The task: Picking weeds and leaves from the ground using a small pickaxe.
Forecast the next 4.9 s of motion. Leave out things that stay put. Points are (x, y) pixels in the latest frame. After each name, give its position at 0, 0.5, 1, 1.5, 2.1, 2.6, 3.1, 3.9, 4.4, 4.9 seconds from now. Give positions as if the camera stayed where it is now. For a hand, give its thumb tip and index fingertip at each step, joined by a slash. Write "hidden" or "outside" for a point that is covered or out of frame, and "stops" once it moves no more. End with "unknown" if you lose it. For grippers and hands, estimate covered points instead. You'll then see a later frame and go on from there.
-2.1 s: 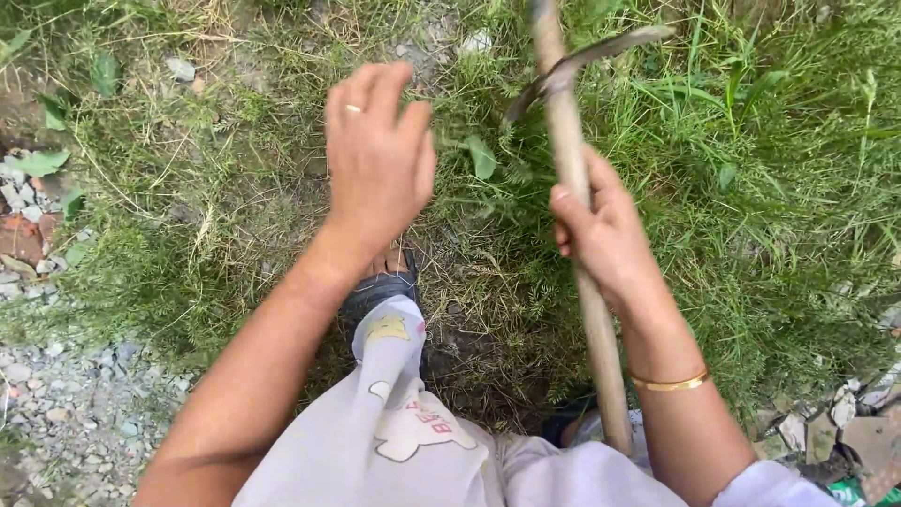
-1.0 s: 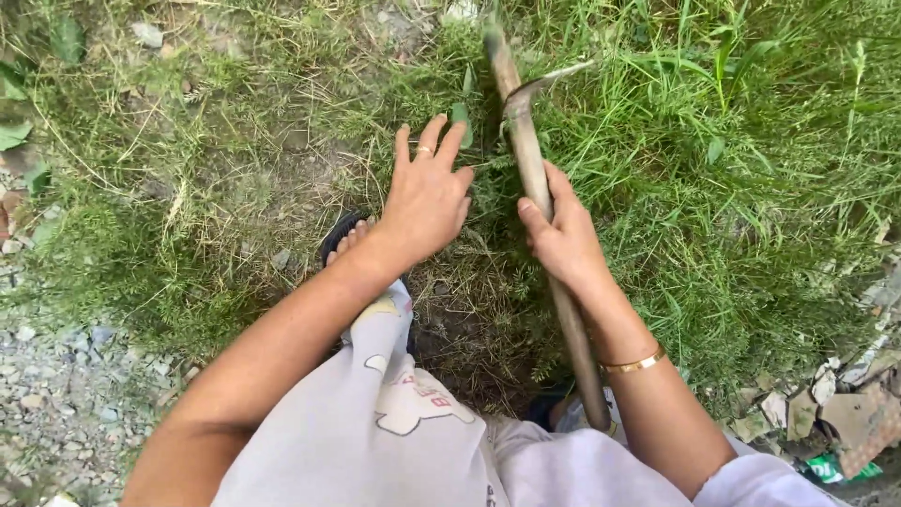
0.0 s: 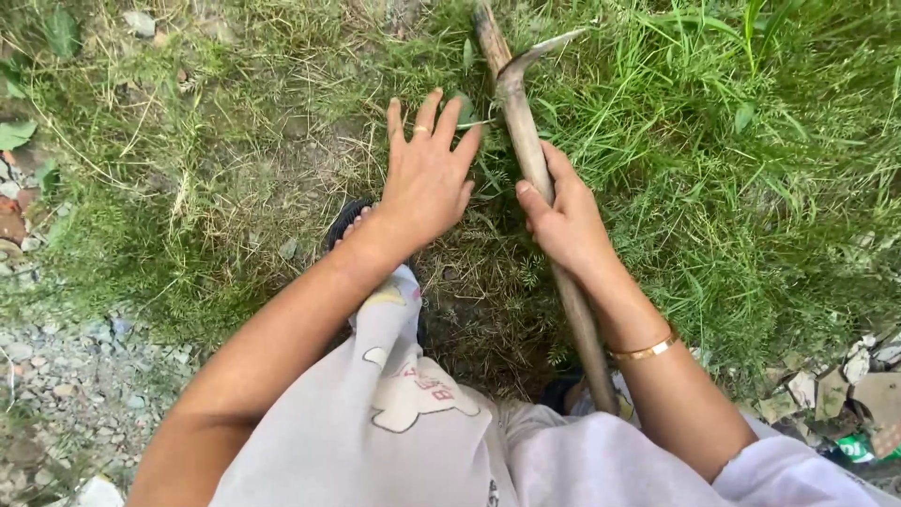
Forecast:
small pickaxe with wooden handle: (532, 162) (528, 164) (531, 156) (549, 140) (438, 160) (660, 171) (847, 217) (849, 192) (688, 216) (623, 183)
pale green broad leaf: (462, 110) (462, 110) (420, 104) (381, 99) (68, 132) hidden hidden hidden hidden hidden
left hand: (470, 183)/(477, 126) (464, 183)/(457, 135) (479, 185)/(472, 135) (396, 81)/(398, 94) (13, 90)/(38, 127) unknown
right hand: (516, 186)/(529, 139) (513, 190)/(528, 145) (513, 179)/(529, 134) (524, 166)/(531, 122) (419, 204)/(418, 137) (626, 176)/(644, 126) (868, 162)/(864, 153) (888, 139)/(871, 132) (686, 207)/(676, 197) (609, 189)/(643, 162)

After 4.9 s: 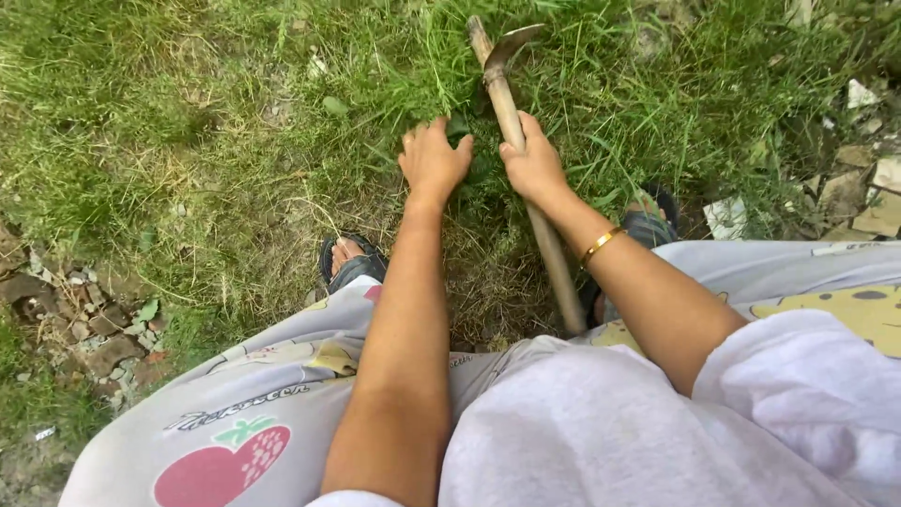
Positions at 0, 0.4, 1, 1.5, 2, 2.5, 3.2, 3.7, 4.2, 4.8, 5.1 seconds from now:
small pickaxe with wooden handle: (514, 134) (515, 136) (519, 138) (517, 143) (516, 141) (515, 134) (518, 132) (523, 90) (436, 86) (298, 182) (299, 183)
dark green pointed leaf: hidden hidden hidden hidden hidden hidden hidden hidden (339, 11) (91, 263) (150, 320)
left hand: (473, 145)/(444, 118) (478, 139)/(471, 129) (480, 154)/(479, 137) (465, 146)/(447, 128) (474, 146)/(468, 129) (475, 155)/(470, 134) (462, 158)/(463, 124) (471, 100)/(466, 93) (317, 10)/(317, 1) (77, 267)/(70, 262) (115, 302)/(124, 305)
right hand: (503, 145)/(520, 108) (507, 144)/(521, 108) (507, 152)/(522, 116) (506, 150)/(519, 118) (506, 151)/(520, 117) (505, 149)/(519, 118) (507, 147)/(519, 118) (507, 103)/(515, 76) (424, 107)/(421, 80) (297, 205)/(294, 194) (296, 198)/(295, 189)

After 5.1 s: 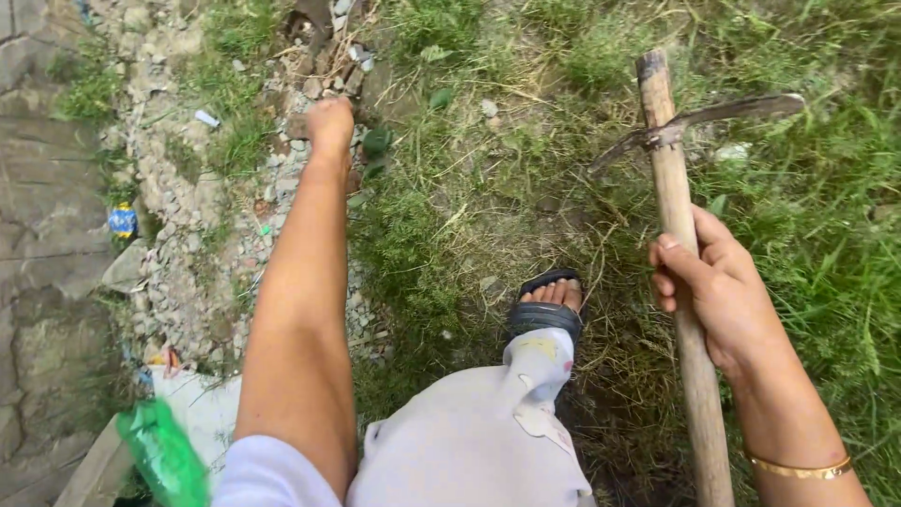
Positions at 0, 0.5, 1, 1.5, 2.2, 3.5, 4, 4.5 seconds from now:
small pickaxe with wooden handle: (679, 225) outside (809, 332) (808, 334) (817, 342) (821, 344) (827, 341) (822, 336)
left hand: (355, 100)/(356, 108) (741, 258)/(722, 255) (731, 292)/(740, 287) (740, 291)/(738, 281) (765, 286)/(767, 269) (760, 286)/(775, 259) (752, 285)/(751, 264) (751, 282)/(751, 266)
right hand: (666, 237)/(659, 219) (897, 364)/outside (801, 331)/(821, 320) (794, 330)/(798, 326) (803, 336)/(811, 328) (808, 341)/(812, 331) (809, 342)/(821, 331) (804, 336)/(809, 328)

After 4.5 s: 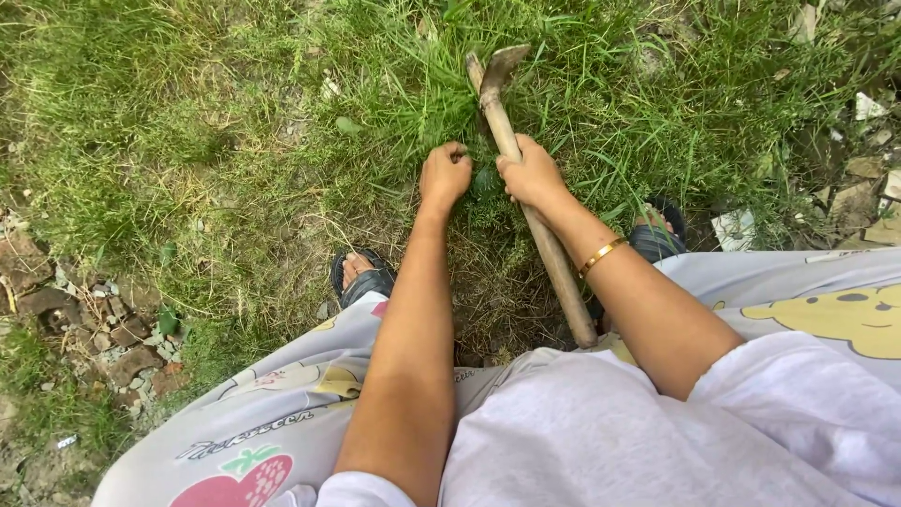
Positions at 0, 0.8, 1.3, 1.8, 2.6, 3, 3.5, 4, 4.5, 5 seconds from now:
small pickaxe with wooden handle: (510, 151) (503, 157) (501, 150) (543, 86) (385, 177) (328, 183) (489, 136) (531, 168) (511, 176) (522, 164)
green rounded leaf: hidden hidden (462, 97) (366, 56) (111, 236) (176, 314) (171, 329) (163, 349) stops
left hand: (466, 157)/(461, 148) (440, 127)/(434, 122) (450, 96)/(452, 94) (365, 65)/(366, 57) (118, 239)/(123, 222) (138, 309)/(142, 307) (323, 187)/(336, 178) (484, 199)/(480, 159) (452, 177)/(440, 152) (459, 173)/(440, 148)
right hand: (499, 162)/(504, 153) (493, 165)/(499, 152) (490, 150)/(490, 152) (532, 83)/(534, 89) (380, 191)/(387, 192) (324, 194)/(327, 189) (460, 139)/(464, 127) (514, 191)/(530, 152) (501, 195)/(512, 151) (505, 180)/(519, 138)

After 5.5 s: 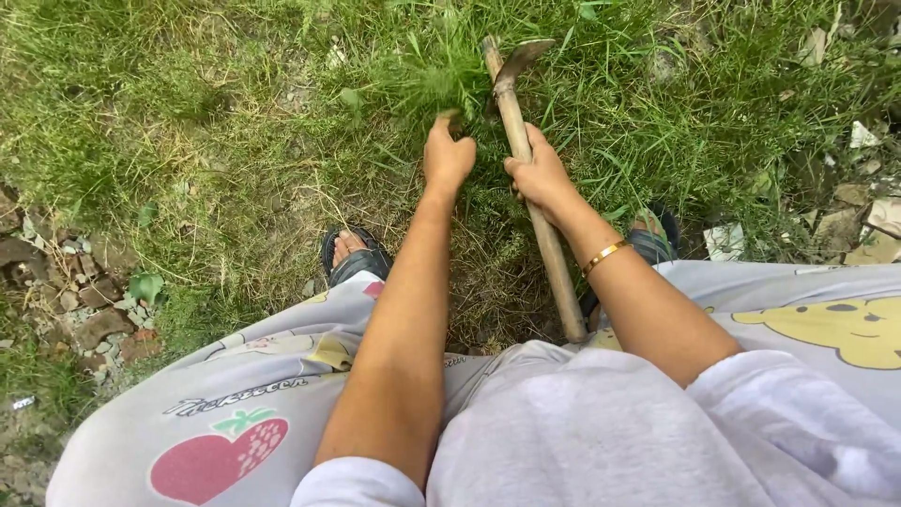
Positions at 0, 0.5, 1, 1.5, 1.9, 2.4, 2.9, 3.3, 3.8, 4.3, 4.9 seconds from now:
small pickaxe with wooden handle: (521, 146) (516, 144) (511, 149) (512, 148) (514, 153) (534, 132) (495, 109) (391, 161) (279, 207) (345, 187) (574, 58)
light green oval leaf: hidden hidden hidden hidden hidden (481, 88) outside (183, 66) (129, 309) hidden hidden
left hand: (462, 137)/(456, 106) (469, 149)/(455, 127) (491, 146)/(467, 157) (469, 137)/(466, 135) (472, 144)/(464, 145) (470, 99)/(471, 104) outside (172, 106)/(174, 100) (136, 323)/(139, 319) (162, 306)/(112, 284) (66, 239)/(70, 232)
right hand: (505, 161)/(519, 122) (500, 160)/(516, 122) (496, 164)/(507, 127) (497, 165)/(509, 128) (501, 167)/(515, 133) (515, 142)/(531, 110) (472, 122)/(483, 81) (374, 189)/(370, 137) (268, 239)/(258, 193) (336, 209)/(337, 157) (539, 62)/(566, 3)

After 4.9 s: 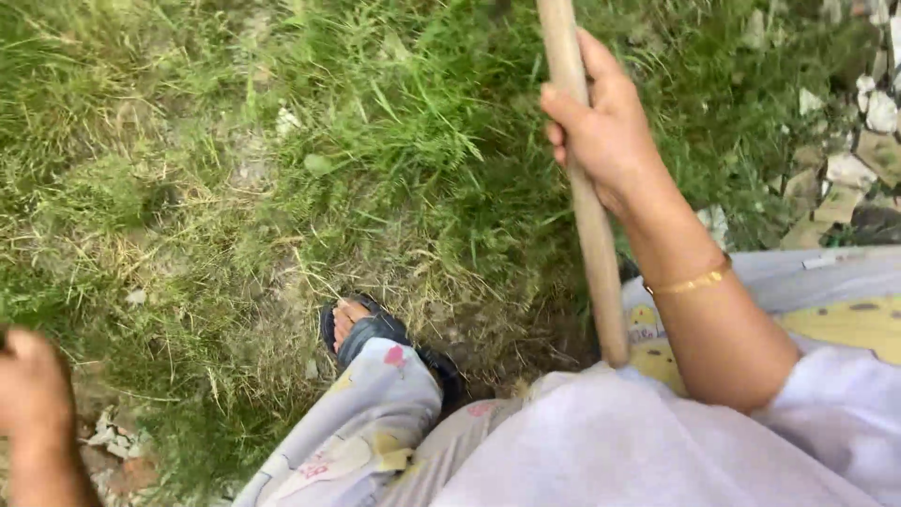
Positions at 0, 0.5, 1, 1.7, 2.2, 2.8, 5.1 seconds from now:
small pickaxe with wooden handle: (570, 85) (583, 46) (571, 93) (568, 102) (549, 142) (529, 144) (510, 131)
pale green oval leaf: hidden hidden hidden (430, 140) (403, 184) stops
left hand: (37, 348)/(39, 339) (510, 153)/(505, 110) (514, 139)/(504, 125) (475, 116)/(461, 118) (497, 180)/(478, 170) (481, 150)/(477, 120) outside
right hand: (535, 94)/(552, 28) (559, 48)/outside (557, 99)/(566, 52) (549, 113)/(557, 74) (533, 156)/(543, 118) (516, 161)/(533, 115) (498, 152)/(511, 107)

